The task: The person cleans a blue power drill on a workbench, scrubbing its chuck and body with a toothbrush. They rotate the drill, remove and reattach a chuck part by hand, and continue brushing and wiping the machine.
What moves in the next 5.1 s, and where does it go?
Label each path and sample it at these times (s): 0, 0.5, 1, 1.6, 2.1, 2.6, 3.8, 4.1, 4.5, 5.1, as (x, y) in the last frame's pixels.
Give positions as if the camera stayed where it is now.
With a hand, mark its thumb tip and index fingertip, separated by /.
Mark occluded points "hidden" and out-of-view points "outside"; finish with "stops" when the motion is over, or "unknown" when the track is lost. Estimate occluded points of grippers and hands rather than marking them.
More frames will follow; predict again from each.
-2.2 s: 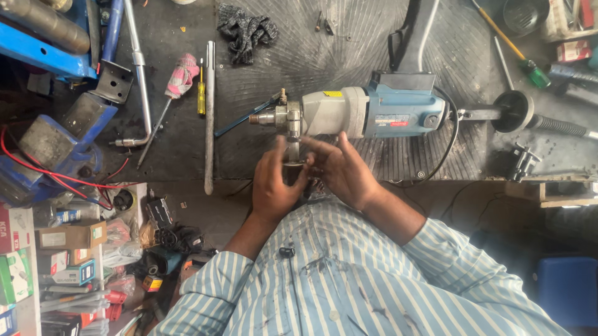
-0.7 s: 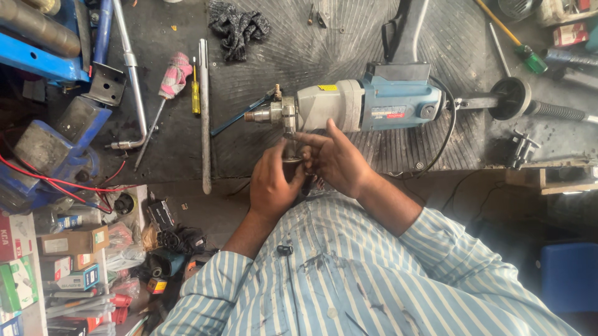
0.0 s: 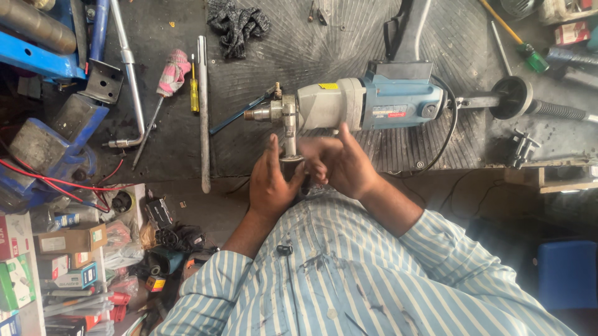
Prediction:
left hand: (305, 167)/(268, 135) (303, 166)/(279, 134) (301, 166)/(285, 137) (305, 167)/(283, 135) (301, 166)/(282, 138) (302, 165)/(279, 138) (302, 166)/(278, 134) (304, 168)/(275, 137) (302, 167)/(272, 135) (302, 167)/(270, 134)
right hand: (345, 122)/(307, 151) (332, 122)/(294, 140) (340, 122)/(308, 152) (337, 120)/(295, 138) (337, 122)/(305, 141) (339, 119)/(297, 135) (343, 126)/(310, 149) (339, 139)/(300, 161) (333, 127)/(299, 144) (342, 125)/(306, 148)

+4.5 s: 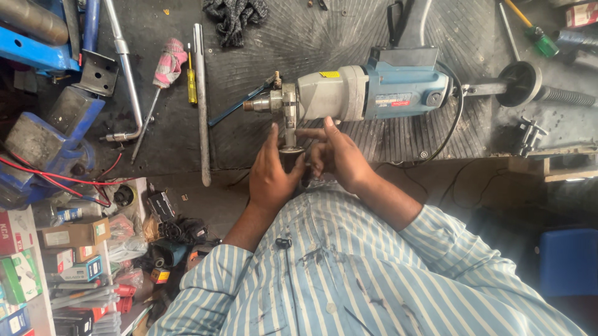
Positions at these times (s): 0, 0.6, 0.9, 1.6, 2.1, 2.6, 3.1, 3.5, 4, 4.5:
left hand: (303, 158)/(272, 126) (304, 158)/(270, 125) (304, 157)/(285, 131) (304, 158)/(268, 123) (304, 156)/(267, 121) (303, 156)/(277, 127) (303, 157)/(288, 127) (305, 158)/(266, 123) (301, 157)/(277, 128) (302, 158)/(283, 128)
right hand: (334, 117)/(300, 135) (344, 115)/(308, 139) (340, 133)/(312, 172) (330, 121)/(305, 132) (333, 119)/(307, 127) (332, 120)/(305, 126) (342, 112)/(301, 133) (342, 112)/(298, 125) (343, 114)/(302, 132) (361, 118)/(326, 157)

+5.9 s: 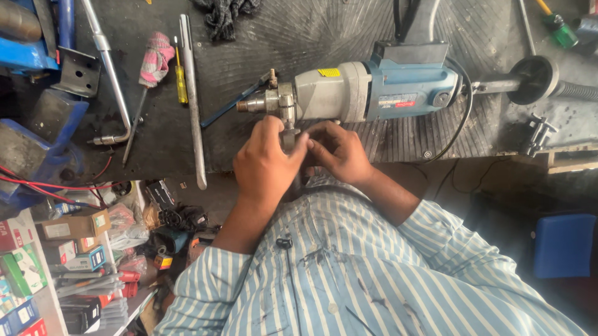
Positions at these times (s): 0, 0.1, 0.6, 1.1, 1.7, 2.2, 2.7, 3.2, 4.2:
left hand: (300, 134)/(279, 134) (297, 133)/(281, 140) (297, 133)/(281, 135) (298, 133)/(279, 129) (282, 134)/(275, 128) (284, 148)/(280, 140) (296, 166)/(291, 154) (292, 177)/(287, 156) (288, 172)/(290, 151)
right hand: (310, 144)/(307, 136) (310, 143)/(308, 135) (311, 142)/(309, 132) (311, 141)/(309, 132) (307, 141)/(301, 130) (303, 153)/(302, 149) (288, 160)/(298, 157) (286, 149)/(310, 146) (299, 147)/(305, 138)

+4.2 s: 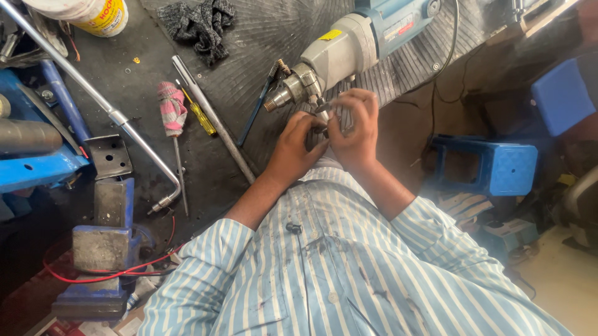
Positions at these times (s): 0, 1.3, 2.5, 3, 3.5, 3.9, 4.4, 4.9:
black side handle with metal bracket: (323, 126) (323, 126) (323, 126) (323, 126) (328, 125) (325, 128) (325, 129) (357, 134)
small metal bolt: hidden hidden (319, 124) (335, 102) hidden hidden hidden hidden
left hand: (328, 142)/(321, 122) (328, 143)/(322, 121) (323, 137)/(318, 124) (334, 97)/(330, 86) outside (297, 79)/(298, 55) (309, 74)/(293, 48) (286, 41)/(282, 37)
right hand: (329, 113)/(332, 102) (324, 107)/(332, 100) (331, 119)/(344, 113) (328, 118)/(345, 97) (322, 150)/(340, 115) (322, 152)/(335, 140) (320, 152)/(323, 148) (353, 161)/(349, 149)

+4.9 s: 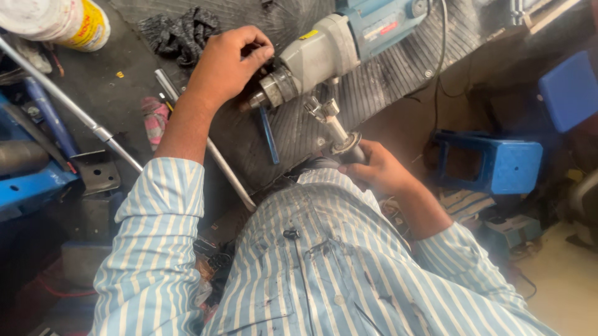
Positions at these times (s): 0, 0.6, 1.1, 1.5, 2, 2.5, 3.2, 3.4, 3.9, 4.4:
blue and grey power drill: (353, 39) (353, 39) (353, 39) (345, 29) (360, 43) (366, 53) (376, 79) (375, 81) (348, 64) (365, 57)
black side handle with metal bracket: (346, 144) (347, 157) (260, 123) (178, 62) (155, 59) stops
blue toothbrush: (266, 126) (266, 126) (266, 126) (266, 126) (263, 111) (242, 111) (217, 111) stops
dark knitted rag: (178, 35) (178, 35) (178, 35) (178, 35) (178, 35) (178, 35) (201, 17) (196, 18) (159, 37) (135, 154)
left hand: (270, 51)/(266, 47) (237, 51)/(230, 41) (276, 120)/(235, 101) (197, 77)/(150, 59) (268, 131)/(232, 117) (254, 66)/(234, 63) (200, 4)/outside (207, 51)/(200, 25) (113, 18)/(109, 16) (79, 169)/(33, 162)
right hand: (342, 172)/(339, 158) (337, 175)/(338, 150) (334, 105)/(337, 68) outside outside (479, 79)/(490, 53) (418, 135)/(433, 122) (408, 132)/(422, 114) (404, 118)/(433, 79) (361, 90)/(368, 52)

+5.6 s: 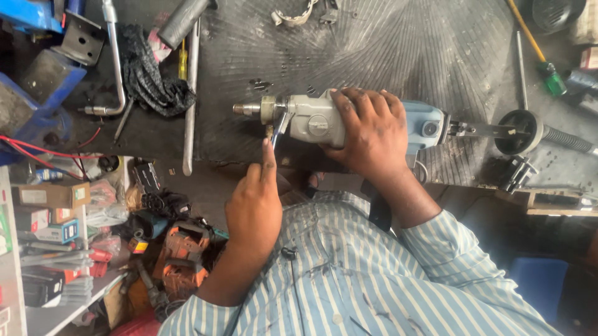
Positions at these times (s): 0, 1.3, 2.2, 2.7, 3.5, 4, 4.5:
blue toothbrush: (276, 138) (278, 123) (268, 127) (271, 119) (285, 123) (270, 120) (271, 112)
left hand: (265, 175)/(265, 132) (269, 155)/(268, 120) (264, 150)/(257, 126) (268, 146)/(265, 122) (276, 157)/(270, 124) (265, 151)/(259, 117) (270, 156)/(261, 118)

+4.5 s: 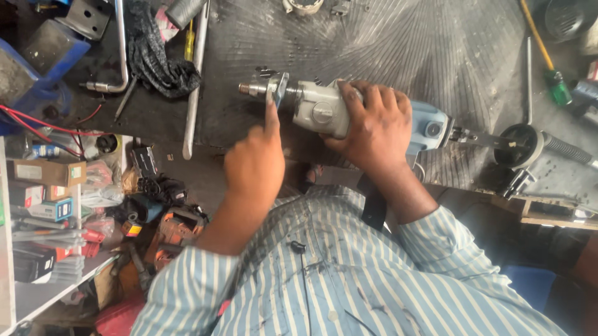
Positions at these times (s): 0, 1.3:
blue and grey power drill: (353, 112) (366, 97)
blue toothbrush: (278, 101) (298, 82)
left hand: (273, 144)/(267, 106) (288, 123)/(287, 84)
right hand: (329, 136)/(342, 83) (338, 110)/(355, 65)

